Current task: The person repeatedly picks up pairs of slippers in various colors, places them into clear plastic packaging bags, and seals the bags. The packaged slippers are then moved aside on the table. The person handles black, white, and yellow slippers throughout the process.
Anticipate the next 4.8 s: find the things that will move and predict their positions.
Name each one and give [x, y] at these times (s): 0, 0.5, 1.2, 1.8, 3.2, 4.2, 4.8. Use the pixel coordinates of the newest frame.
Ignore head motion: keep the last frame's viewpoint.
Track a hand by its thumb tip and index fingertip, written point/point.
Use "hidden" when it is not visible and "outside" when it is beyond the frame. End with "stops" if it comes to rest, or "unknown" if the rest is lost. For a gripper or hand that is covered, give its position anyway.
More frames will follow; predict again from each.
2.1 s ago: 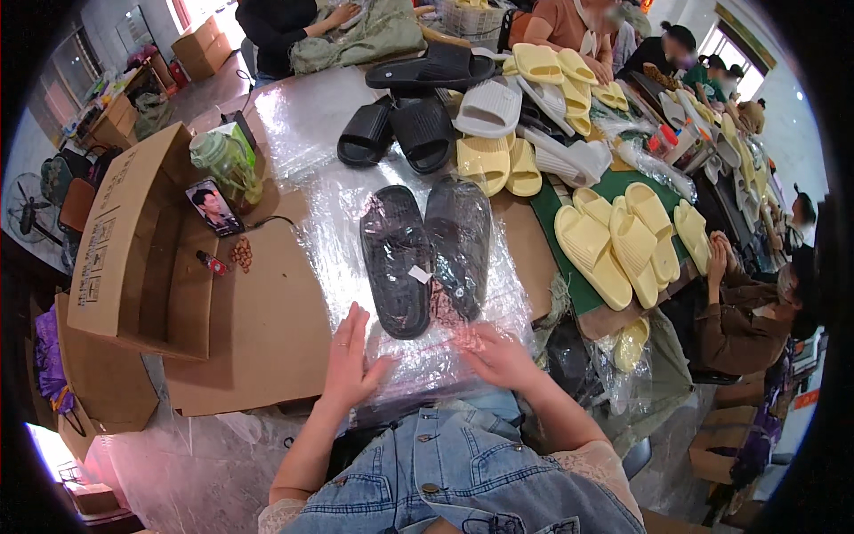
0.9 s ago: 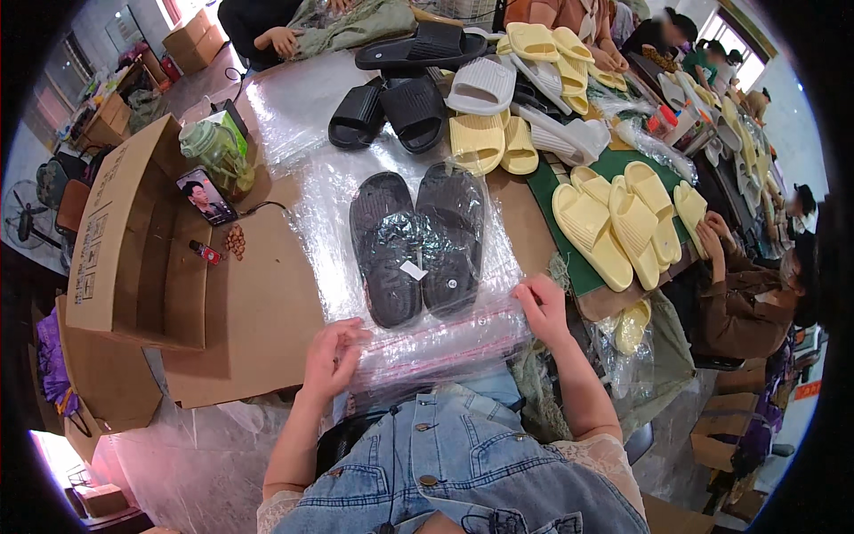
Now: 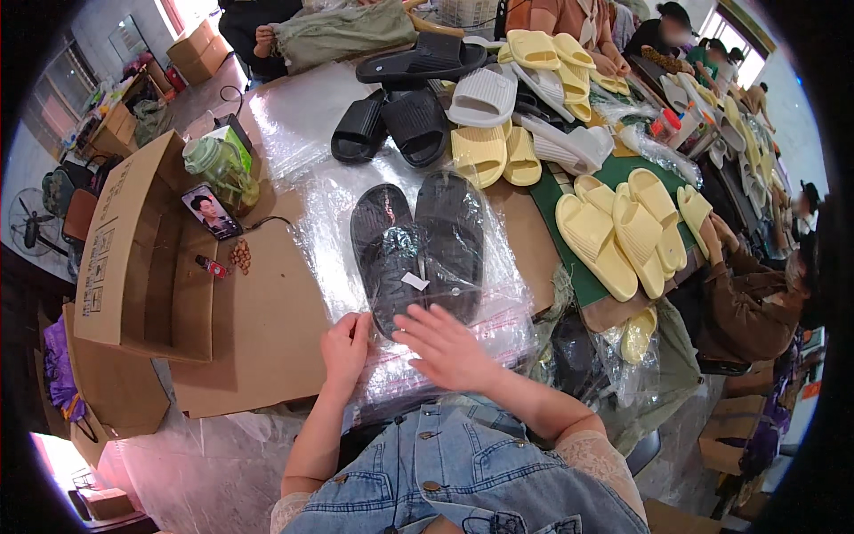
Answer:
black slippers in clear plastic bag: [418, 254] [414, 254] [414, 254] [413, 253] [414, 248] [409, 243] [587, 283]
left hand: [366, 314]/[367, 328] [368, 319]/[368, 336] [368, 321]/[365, 338] [369, 323]/[357, 310] [430, 355]/[405, 303] [406, 319]/[359, 272] [393, 323]/[360, 276]
right hand: [419, 354]/[407, 322] [483, 314]/[496, 271] [463, 317]/[479, 271] [421, 322]/[427, 279] [432, 315]/[429, 281] [408, 235]/[424, 233] [585, 323]/[591, 322]

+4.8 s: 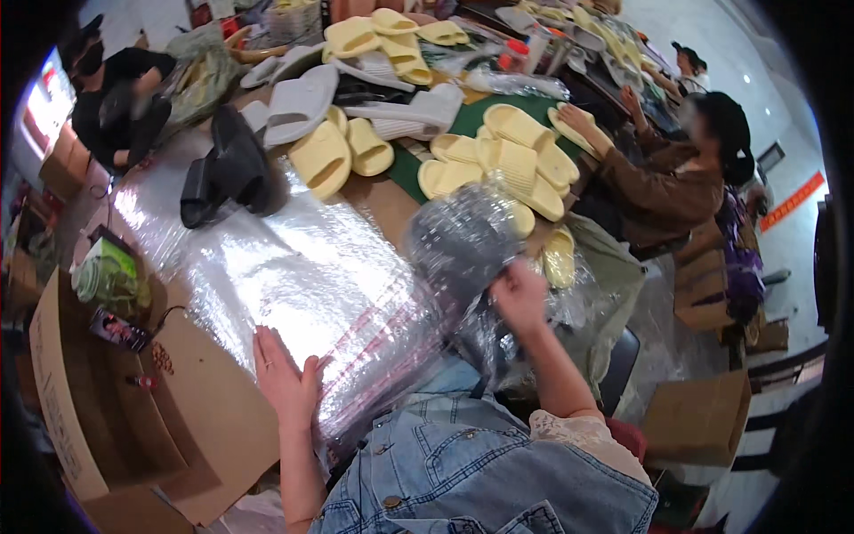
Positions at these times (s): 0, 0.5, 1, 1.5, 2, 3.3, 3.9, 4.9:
black slippers in clear plastic bag: [463, 247] [582, 281] [529, 315] [524, 334] stops
pair of yellow slippers: [526, 158] [526, 158] [526, 158] [526, 158] [523, 146] [443, 294] [400, 319] [306, 293]
clear plastic bag: [314, 280] [314, 280] [314, 280] [314, 280] [314, 280] [296, 296] stops
left hand: [314, 358]/[265, 329] [309, 357]/[263, 329] [301, 360]/[256, 332] [316, 354]/[270, 330] [321, 350]/[274, 327] [302, 334]/[301, 329] [327, 333]/[320, 325] [339, 389]/[337, 371]
right hand: [495, 276]/[501, 273] [612, 273]/[609, 280] [563, 315]/[562, 318] [563, 212]/[571, 204] [534, 154]/[534, 140] [452, 284]/[440, 271] [408, 316]/[422, 309] [300, 294]/[318, 288]

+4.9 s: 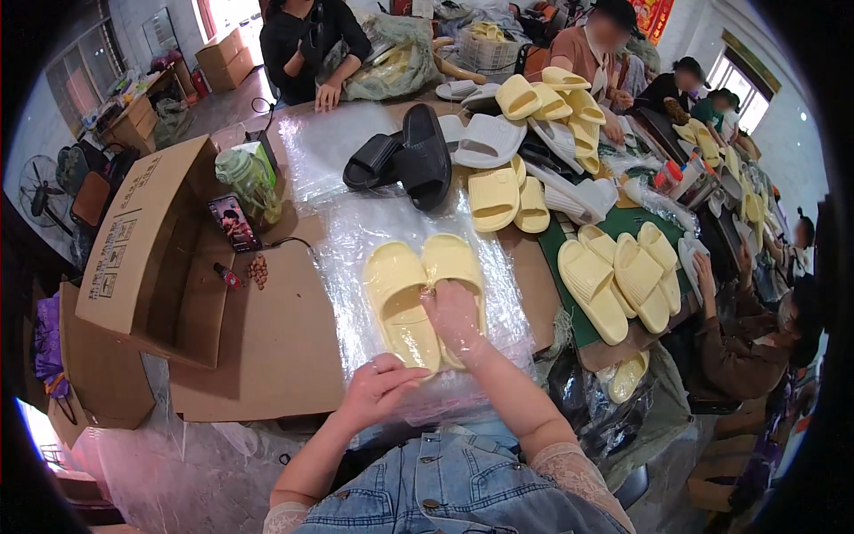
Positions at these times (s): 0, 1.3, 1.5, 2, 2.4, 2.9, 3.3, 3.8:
pair of yellow slippers: [426, 296] [425, 286] [404, 276] [399, 272] [400, 276] [400, 276] [406, 280] [407, 275]
clear plastic bag: [423, 290] [424, 291] [409, 281] stops
left hand: [415, 386]/[425, 371] [382, 380]/[375, 345] [374, 380]/[367, 345] [362, 380]/[352, 345] [341, 386]/[350, 362] [355, 390]/[356, 386] [352, 353]/[349, 365] [355, 345]/[353, 361]
right hand: [419, 295]/[435, 298] [461, 350]/[472, 320] [440, 343]/[451, 309] [448, 355]/[452, 322] [519, 339]/[512, 324] [510, 337]/[507, 333] [507, 305]/[510, 311] [420, 359]/[418, 326]

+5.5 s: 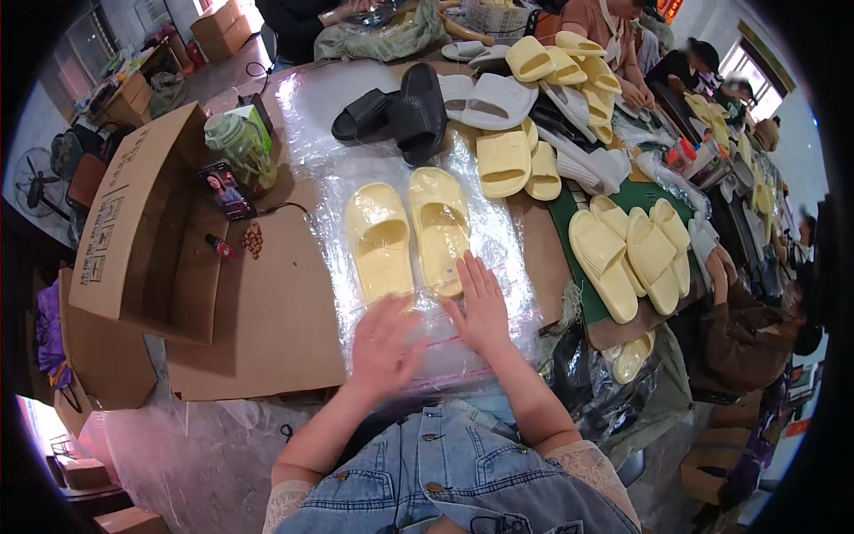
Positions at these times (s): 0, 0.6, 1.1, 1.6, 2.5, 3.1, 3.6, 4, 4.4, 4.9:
left hand: [421, 342]/[413, 314] [399, 345]/[381, 304] [440, 340]/[440, 300] [364, 337]/[355, 302] [258, 253]/[251, 258] [337, 319]/[337, 307] outside outside [443, 415]/[450, 392] [410, 336]/[403, 297]

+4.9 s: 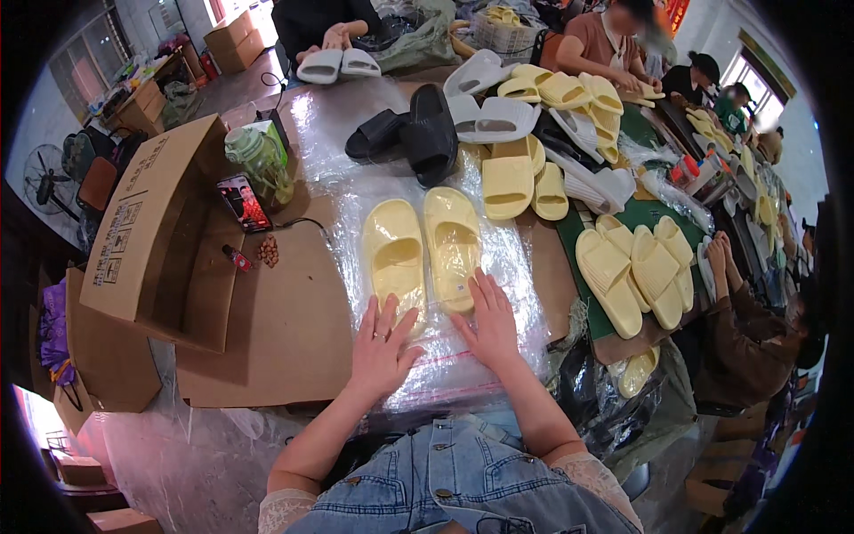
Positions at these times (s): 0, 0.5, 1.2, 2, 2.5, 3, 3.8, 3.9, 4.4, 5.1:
pair of yellow slippers: [424, 258] [421, 251] [431, 256] [462, 279] [555, 304] [637, 398] [645, 394] stops
pair of yellow slippers: [663, 270] [663, 270] [663, 270] [663, 270] [663, 270] [663, 270] [662, 264] [655, 262] [658, 271] [547, 322]
clear plastic bag: [427, 263] [425, 256] [431, 259] [462, 282] [555, 306] [637, 400] [644, 399] stops
left hand: [421, 351]/[416, 312] [421, 352]/[416, 315] [423, 354]/[397, 304] [425, 365]/[398, 313] [416, 362]/[391, 312] [411, 358]/[393, 310] [414, 360]/[394, 313] [419, 358]/[398, 313] [421, 356]/[405, 311] [432, 334]/[429, 315]
right hand: [454, 316]/[474, 280] [411, 255]/[447, 249] [432, 254]/[441, 253] [460, 274]/[472, 273] [547, 330]/[556, 319] [639, 401]/[639, 407] [664, 299]/[686, 286] [670, 284]/[689, 274] [667, 287]/[673, 278] [569, 320]/[574, 310]

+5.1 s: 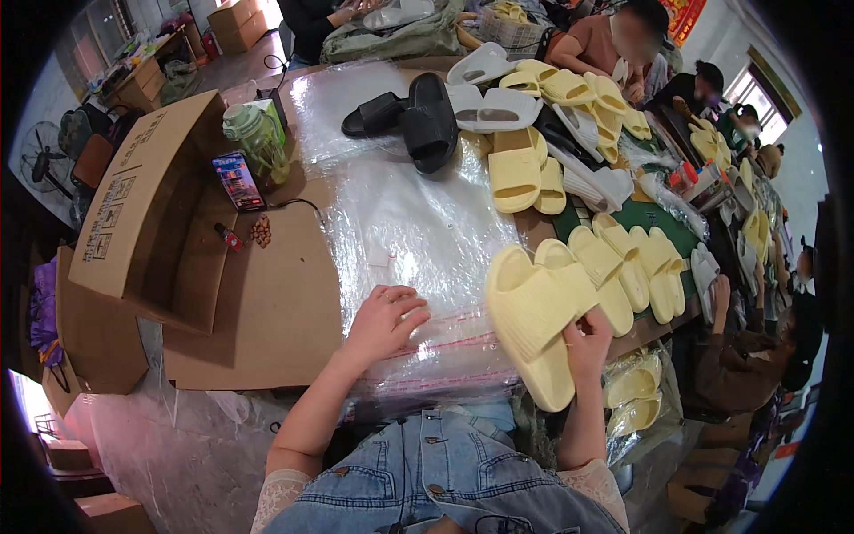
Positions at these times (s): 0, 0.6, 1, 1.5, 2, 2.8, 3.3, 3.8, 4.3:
pair of yellow slippers: [540, 314] [539, 364] [519, 353] [458, 310] [449, 306] [438, 270] stops
left hand: [423, 322]/[421, 303] [415, 301]/[414, 297] [439, 311]/[439, 304] [452, 334]/[458, 324] [454, 341]/[462, 330] [450, 445]/[499, 462] [494, 509]/[577, 529] [408, 376]/[432, 409] [176, 286]/[191, 260]
right hand: [561, 314]/[567, 304] [552, 361]/[552, 339] [521, 354]/[536, 352] [460, 309]/[479, 316] [453, 316]/[466, 312] [438, 265]/[451, 264] stops

